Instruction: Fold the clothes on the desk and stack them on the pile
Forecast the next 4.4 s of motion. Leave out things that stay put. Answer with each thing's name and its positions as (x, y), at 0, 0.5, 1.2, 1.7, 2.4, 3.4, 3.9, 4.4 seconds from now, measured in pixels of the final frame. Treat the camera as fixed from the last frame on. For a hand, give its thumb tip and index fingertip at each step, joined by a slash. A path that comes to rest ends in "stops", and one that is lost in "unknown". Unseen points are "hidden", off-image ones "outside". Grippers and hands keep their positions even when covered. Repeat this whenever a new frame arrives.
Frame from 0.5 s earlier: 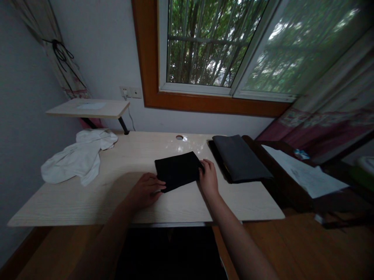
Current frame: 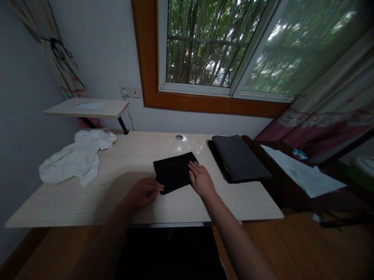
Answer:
folded black garment: (175, 172) (173, 175) (173, 177) (172, 177) (172, 175) (172, 176) (172, 177) (174, 179)
left hand: (158, 191)/(165, 191) (154, 184)/(161, 180) (158, 184)/(164, 175) (158, 184)/(165, 174) (157, 184)/(164, 173) (148, 178)/(148, 183) (152, 175)/(155, 169) (156, 188)/(160, 187)
right hand: (190, 172)/(186, 165) (188, 175)/(184, 167) (168, 177)/(163, 167) (172, 167)/(171, 157) (168, 173)/(167, 162) (187, 170)/(185, 160) (186, 174)/(182, 172) (190, 168)/(186, 162)

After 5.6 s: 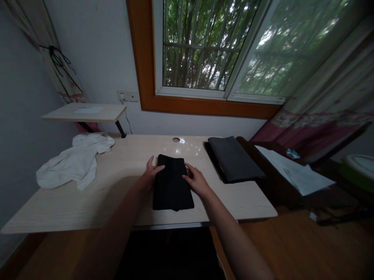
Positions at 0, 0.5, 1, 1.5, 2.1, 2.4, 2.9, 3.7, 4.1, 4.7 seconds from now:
folded black garment: (172, 182) (171, 180) (167, 180) (185, 173) (234, 153) stops
left hand: (163, 164)/(152, 158) (165, 167)/(155, 152) (160, 167)/(154, 151) (162, 166)/(157, 151) (162, 165)/(157, 151) (162, 165)/(159, 152) (162, 166)/(162, 154) (162, 165)/(164, 156) stops
right hand: (184, 176)/(184, 163) (184, 172)/(187, 160) (178, 178)/(182, 166) (191, 168)/(189, 164) (235, 143)/(233, 138) (238, 150)/(239, 144) (243, 154)/(245, 146) (216, 145)/(216, 140) (219, 149)/(219, 143) (234, 169)/(232, 159)

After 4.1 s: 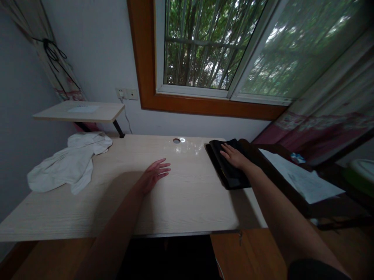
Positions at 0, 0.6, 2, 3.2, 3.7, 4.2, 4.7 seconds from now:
left hand: (162, 169)/(165, 160) (162, 170)/(165, 161) (163, 169)/(165, 160) (161, 167)/(162, 162) (152, 164)/(152, 160) (90, 154)/(85, 146) (85, 157)/(74, 157)
right hand: (222, 152)/(221, 146) (237, 175)/(235, 164) (192, 157)/(191, 151) (188, 168)/(185, 163) stops

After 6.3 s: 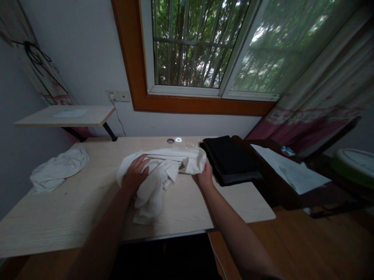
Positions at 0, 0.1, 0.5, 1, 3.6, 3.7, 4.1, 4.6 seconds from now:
white T-shirt: (159, 173) (162, 172) (164, 170) (163, 166) (150, 170) (151, 170) (152, 171) (154, 172)
left hand: (148, 167)/(150, 160) (144, 166)/(146, 157) (151, 178)/(156, 176) (150, 177)/(157, 166) (113, 168)/(118, 172) unknown
right hand: (198, 163)/(197, 161) (200, 161)/(202, 157) (205, 157)/(206, 154) (206, 156)/(205, 154) (184, 186)/(185, 188) (186, 181)/(184, 182) (184, 174)/(180, 168) (193, 172)/(194, 175)

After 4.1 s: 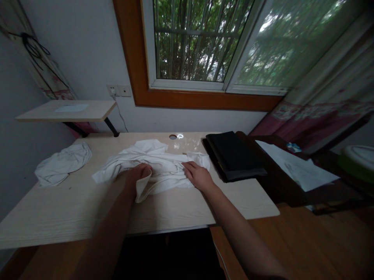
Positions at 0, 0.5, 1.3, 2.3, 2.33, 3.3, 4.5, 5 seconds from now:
white T-shirt: (154, 167) (156, 167) (152, 189) (158, 205) (158, 205) (156, 201) (160, 202) (165, 201)
left hand: (149, 168)/(150, 172) (150, 170)/(153, 170) (133, 165)/(134, 162) (126, 170)/(126, 164) (127, 170)/(127, 164) (101, 170)/(100, 169) (147, 172)/(155, 169) (164, 170)/(170, 159)
right hand: (187, 170)/(182, 164) (195, 168)/(197, 171) (160, 164)/(157, 158) (174, 170)/(173, 167) (171, 169)/(170, 165) (195, 147)/(195, 147) (169, 165)/(166, 165) (175, 165)/(167, 171)

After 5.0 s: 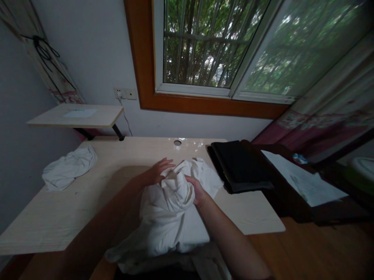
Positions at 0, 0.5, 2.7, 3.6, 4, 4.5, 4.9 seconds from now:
white T-shirt: (171, 212) (172, 210) (156, 200) (157, 197) (164, 195) (157, 189) (156, 179)
left hand: (170, 179)/(175, 167) (165, 170)/(166, 172) (119, 160)/(121, 159) (132, 193)/(135, 194) (136, 187)/(139, 187) (138, 178)/(139, 170) (140, 163)/(140, 156)

